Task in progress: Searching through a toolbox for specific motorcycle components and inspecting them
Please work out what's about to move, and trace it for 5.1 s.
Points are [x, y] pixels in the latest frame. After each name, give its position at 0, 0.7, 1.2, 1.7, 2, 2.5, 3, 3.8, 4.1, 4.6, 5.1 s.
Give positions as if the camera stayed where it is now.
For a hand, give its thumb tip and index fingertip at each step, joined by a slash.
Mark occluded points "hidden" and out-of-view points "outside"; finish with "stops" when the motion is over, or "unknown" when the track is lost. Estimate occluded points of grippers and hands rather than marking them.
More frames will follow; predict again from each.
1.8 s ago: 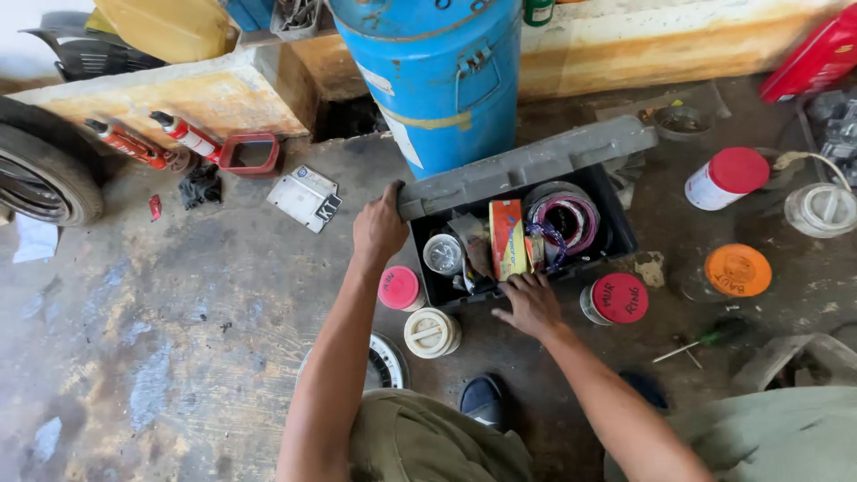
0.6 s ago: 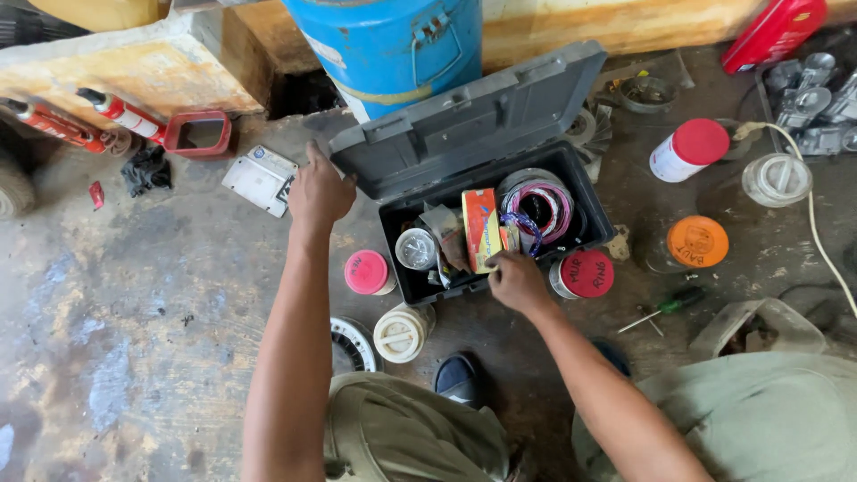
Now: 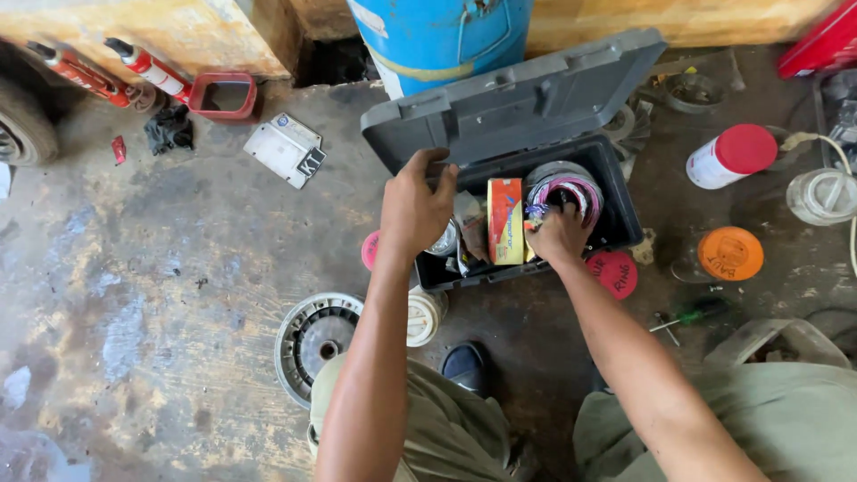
bunch of plastic parts packets: [470, 224] [469, 228] [476, 235] [501, 193] [509, 191] [566, 278] [582, 282] [573, 243] [614, 220] [424, 157] [318, 114]
left hand: [451, 173]/[445, 158] [432, 169]/[419, 156] [422, 170]/[413, 158] [499, 217]/[480, 211] [484, 202]/[482, 191] [509, 234]/[531, 225] [477, 230]/[539, 233] [508, 230]/[511, 217] [539, 201]/[536, 203] [426, 166]/[410, 160] [405, 163]/[391, 163]
right hand: [526, 229]/[551, 218] [462, 265]/[480, 248] [500, 245]/[508, 238] [543, 204]/[549, 191] [545, 211]/[530, 163] [564, 276]/[536, 190] [563, 259]/[572, 242] [660, 188]/[663, 191] [586, 189]/[597, 192] [522, 198]/[526, 191] [495, 226]/[542, 196]

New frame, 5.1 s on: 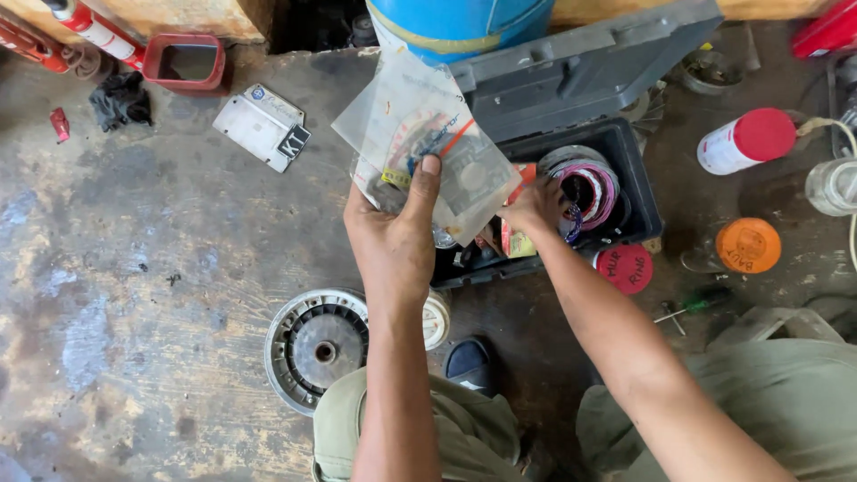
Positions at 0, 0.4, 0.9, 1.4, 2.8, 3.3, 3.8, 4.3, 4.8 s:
bunch of plastic parts packets: [422, 141] [425, 145] [443, 145] [446, 133] [520, 196] [511, 193] [505, 194] [495, 199] [496, 193]
orange and yellow cardboard box: [520, 214] [582, 171] [598, 184] [682, 217] stops
small clear zip bag with metal parts: hidden hidden hidden hidden [603, 193] [602, 198] [610, 200] [601, 203] [629, 170]
left hand: [441, 158]/[421, 156] [436, 163]/[416, 151] [455, 159]/[431, 145] [460, 150]/[440, 148] [507, 193]/[499, 194] [496, 191]/[485, 193] [484, 190]/[481, 184] [475, 200]/[484, 185] [484, 191]/[466, 179]
right hand: [498, 208]/[547, 177] [582, 153]/[597, 149] [572, 196]/[622, 151] [500, 225]/[516, 218] [647, 190]/[652, 188] [662, 198]/[665, 197] [670, 194]/[676, 193] [672, 187]/[680, 184] [671, 133]/[674, 121]

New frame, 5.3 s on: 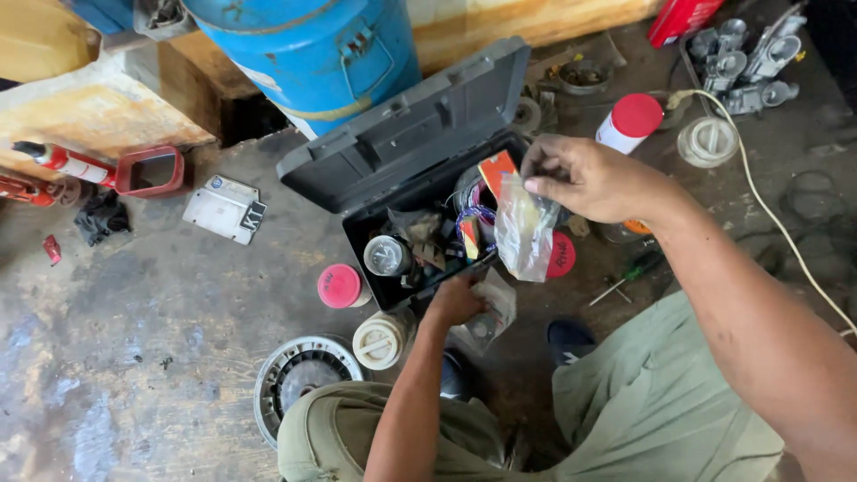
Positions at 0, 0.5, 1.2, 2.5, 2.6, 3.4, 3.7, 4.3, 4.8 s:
bunch of plastic parts packets: [487, 311] [510, 310] stops
small clear zip bag with metal parts: [525, 228] [531, 215] [513, 217] [523, 210] [522, 211] [513, 226] [511, 214] [529, 189] [505, 205]
left hand: [492, 303]/[477, 282] [514, 254]/[509, 254] [477, 244]/[491, 250] [456, 242]/[466, 251] [486, 251]/[478, 241] [477, 245]/[487, 258] [448, 238]/[464, 221] [453, 251]/[458, 251] [446, 230]/[456, 233]
right hand: [534, 190]/[530, 179] [537, 173]/[533, 162] [535, 169]/[533, 167] [543, 155]/[538, 152] [542, 158]/[538, 153] [530, 177]/[527, 175] [531, 171]/[528, 168] [558, 147]/[554, 140] [537, 174]/[532, 161]

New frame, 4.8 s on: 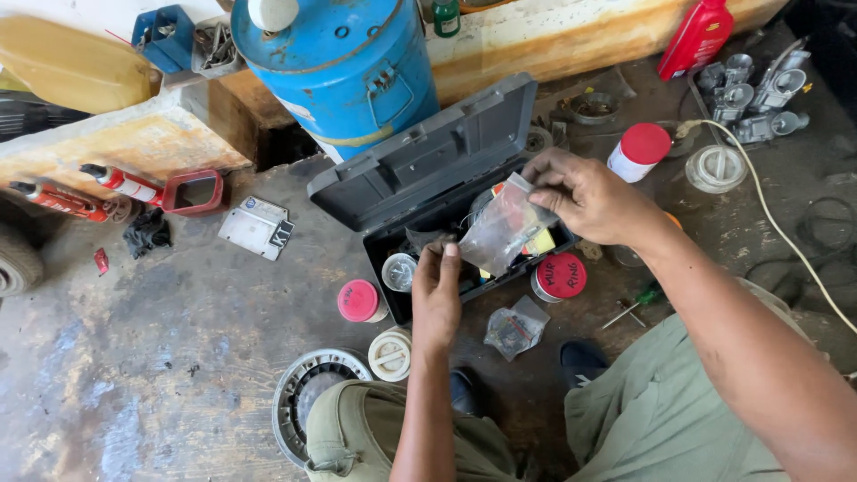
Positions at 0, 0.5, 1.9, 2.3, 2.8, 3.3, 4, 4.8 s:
grey plastic toolbox: [442, 195] [442, 195] [442, 195] [442, 195] [442, 195] [442, 195] [442, 195] [470, 228]
small clear zip bag with metal parts: [505, 225] [502, 230] [494, 226] [491, 250] [488, 260] [485, 251] [460, 223] hidden
left hand: [450, 248]/[460, 251] [478, 242]/[469, 236] [456, 244]/[460, 241] [447, 238]/[447, 229] [461, 244]/[461, 240] [450, 235]/[454, 228] [427, 221]/[423, 213] [390, 245]/[395, 255]
right hand: [534, 197]/[528, 185] [522, 198]/[518, 198] [513, 210]/[520, 206] [526, 225]/[491, 247] [516, 238]/[486, 260] [505, 248]/[498, 254] [516, 233]/[492, 250] [559, 205]/[526, 230]

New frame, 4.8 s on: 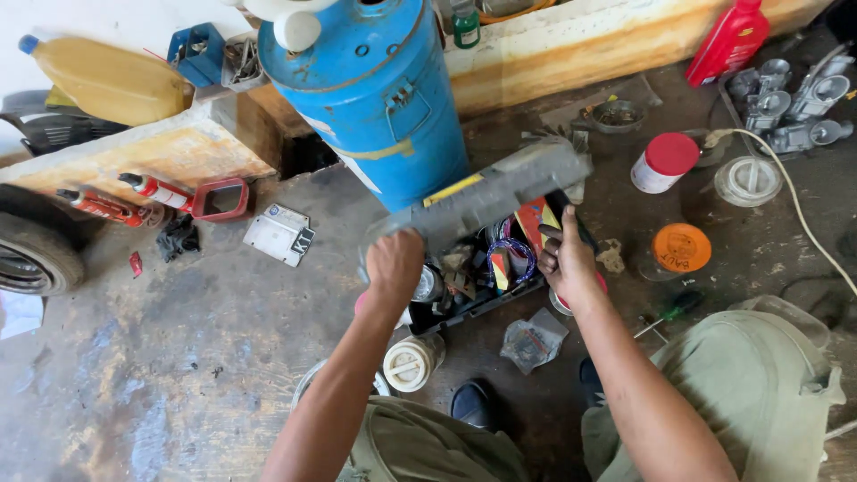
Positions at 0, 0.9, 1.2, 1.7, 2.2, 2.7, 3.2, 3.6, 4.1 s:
grey plastic toolbox: [482, 230] [472, 243] [469, 246] [468, 244] stops
small clear zip bag with metal parts: hidden [474, 340] [532, 299] [523, 289] [510, 290] stops
left hand: [402, 246]/[408, 256] [479, 288]/[480, 297] [529, 256]/[509, 252] [526, 251]/[502, 202] [515, 251]/[481, 202] [513, 249]/[481, 201] [513, 249]/[481, 201] [516, 248]/[483, 200] [519, 248]/[489, 198]
right hand: [573, 208]/[540, 233] [541, 208]/[557, 195] [537, 210]/[552, 202] [543, 172]/[552, 179] [541, 222]/[545, 218] [534, 220]/[542, 219] [547, 218]/[556, 214] [555, 202]/[553, 204] [550, 188]/[550, 193]

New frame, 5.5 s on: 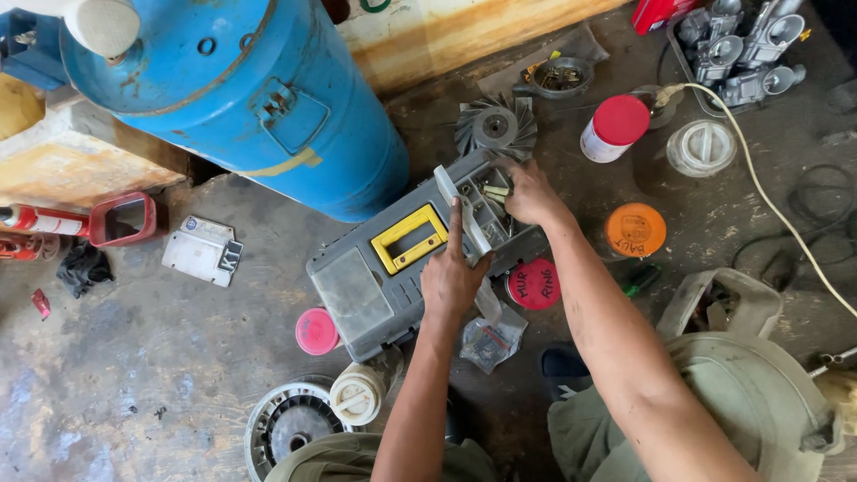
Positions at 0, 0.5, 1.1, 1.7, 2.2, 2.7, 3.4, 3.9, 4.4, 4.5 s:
grey plastic toolbox: [423, 252] [424, 253] [427, 254] [425, 258] [425, 258] [426, 243] [422, 229] [398, 214] [381, 218] [381, 218]
small clear zip bag with metal parts: [487, 300] [486, 300] [475, 304] [449, 276] [442, 248] [509, 203] [541, 106] [466, 163] [381, 257] [371, 256]
left hand: [490, 255]/[452, 201] [490, 254]/[451, 201] [486, 262]/[454, 212] [422, 254]/[415, 232] [414, 241]/[406, 218] [351, 269]/[319, 284] [276, 263]/[289, 257] [263, 232]/[231, 243] [363, 256]/[361, 236] [357, 269]/[351, 254]
right hand: [509, 194]/[496, 164] [504, 194]/[507, 172] [470, 183]/[491, 145] [503, 186]/[513, 182] [465, 198]/[479, 197] [524, 204]/[528, 199] [562, 113]/[563, 98] [481, 161]/[485, 161] [391, 247]/[386, 237] [399, 236]/[394, 227]

